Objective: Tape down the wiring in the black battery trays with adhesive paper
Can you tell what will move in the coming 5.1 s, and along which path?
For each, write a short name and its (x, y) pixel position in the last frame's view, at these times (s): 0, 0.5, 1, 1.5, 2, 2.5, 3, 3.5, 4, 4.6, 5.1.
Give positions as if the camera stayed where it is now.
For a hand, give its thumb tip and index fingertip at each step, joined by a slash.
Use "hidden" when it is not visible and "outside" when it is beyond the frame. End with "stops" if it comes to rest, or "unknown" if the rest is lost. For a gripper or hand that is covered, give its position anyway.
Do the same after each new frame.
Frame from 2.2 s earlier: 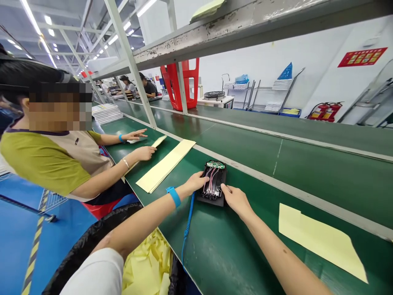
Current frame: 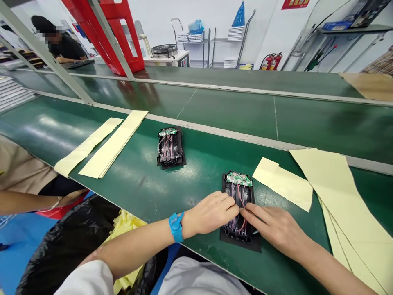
left hand: (233, 211)/(233, 210) (190, 253)/(195, 251) (148, 270)/(150, 238) (172, 233)/(175, 228) (238, 210)/(237, 209) (236, 215)/(238, 213) (240, 241)/(239, 212) (241, 241)/(244, 209) (242, 242)/(244, 207) (244, 241)/(243, 209) (245, 242)/(244, 210)
right hand: (255, 215)/(241, 211) (260, 222)/(244, 215) (256, 224)/(244, 216) (260, 218)/(244, 212) (264, 219)/(246, 212) (257, 219)/(242, 213) (258, 227)/(240, 215) (259, 225)/(238, 220) (247, 191)/(242, 196) (250, 188)/(241, 189) (245, 182)/(237, 183)

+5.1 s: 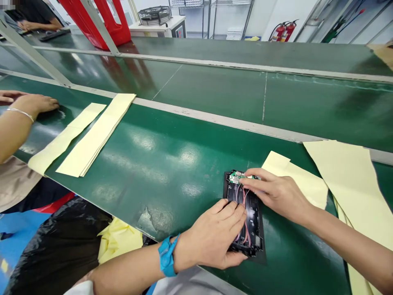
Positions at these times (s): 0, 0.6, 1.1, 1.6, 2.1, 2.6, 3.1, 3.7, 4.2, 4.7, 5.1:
short yellow backing sheet: (297, 179) (297, 179) (297, 179) (297, 179) (293, 206) (284, 256) (275, 265) (265, 230) (296, 273) (303, 258) (287, 246)
black adhesive pad with yellow liner: hidden hidden hidden hidden hidden hidden hidden hidden hidden (264, 242) (252, 256)
left hand: (249, 257)/(248, 216) (248, 255)/(247, 217) (248, 256)/(249, 217) (248, 256)/(249, 218) (241, 232)/(244, 200) (257, 274)/(245, 200) (258, 265)/(244, 200) (259, 268)/(244, 200) (255, 245)/(244, 201) (254, 242)/(244, 201) (257, 253)/(244, 200)
right hand: (251, 185)/(241, 183) (250, 189)/(239, 192) (247, 193)/(239, 194) (248, 190)/(239, 191) (290, 190)/(292, 186) (293, 241)/(283, 246) (290, 253)/(276, 248) (265, 250)/(257, 241) (278, 241)/(270, 239) (294, 255)/(272, 242) (274, 267)/(259, 258)

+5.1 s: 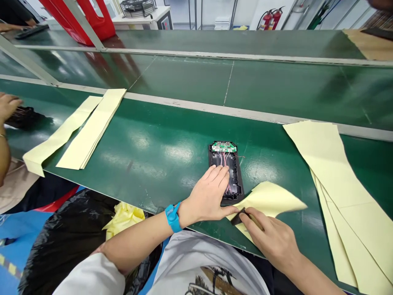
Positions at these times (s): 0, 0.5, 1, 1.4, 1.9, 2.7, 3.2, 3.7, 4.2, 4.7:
short yellow backing sheet: (265, 205) (263, 209) (293, 184) stops
black adhesive pad with yellow liner: (238, 217) (237, 202) (235, 185) (234, 171) (223, 189) (226, 176) (222, 178) (224, 179) (222, 173) (226, 173)
left hand: (241, 213)/(230, 174) (242, 216)/(230, 175) (232, 211)/(228, 182) (231, 210)/(228, 181) (235, 210)/(232, 186) (235, 211)/(230, 186) (235, 210)/(232, 187) (235, 209)/(232, 185) (236, 210)/(231, 186) (234, 212)/(232, 190)

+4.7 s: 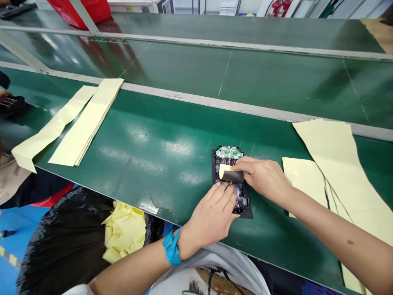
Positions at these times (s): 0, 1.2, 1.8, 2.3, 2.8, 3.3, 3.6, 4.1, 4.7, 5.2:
left hand: (240, 216)/(238, 193) (236, 216)/(236, 203) (237, 217)/(237, 204) (230, 218)/(235, 207) (230, 217)/(234, 207) (229, 217)/(240, 204) (227, 217)/(239, 205) stops
right hand: (244, 169)/(232, 172) (234, 172)/(232, 173) (243, 201)/(230, 193) (241, 207)/(229, 197) (242, 209)/(230, 198) (248, 205)/(230, 198) (240, 199)/(229, 198) (239, 199)/(232, 204) (247, 205)/(231, 197) (249, 201)/(238, 196)

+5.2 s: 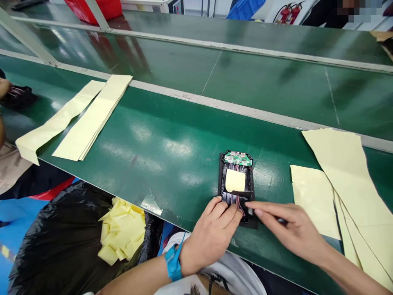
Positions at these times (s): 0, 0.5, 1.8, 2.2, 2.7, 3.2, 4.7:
black adhesive pad with yellow liner: (236, 183) (235, 186) (235, 188) (234, 188) (233, 190) (236, 187) (236, 187)
left hand: (233, 223)/(244, 211) (233, 224)/(243, 212) (232, 226)/(240, 217) (233, 223)/(236, 214) (230, 219)/(231, 210) (252, 212)/(243, 187) (260, 232)/(245, 189)
right hand: (258, 207)/(246, 202) (242, 192)/(236, 196) (242, 199)/(233, 193) (256, 204)/(230, 198) (268, 222)/(241, 210) (259, 172)/(242, 171) (249, 168)/(240, 171)

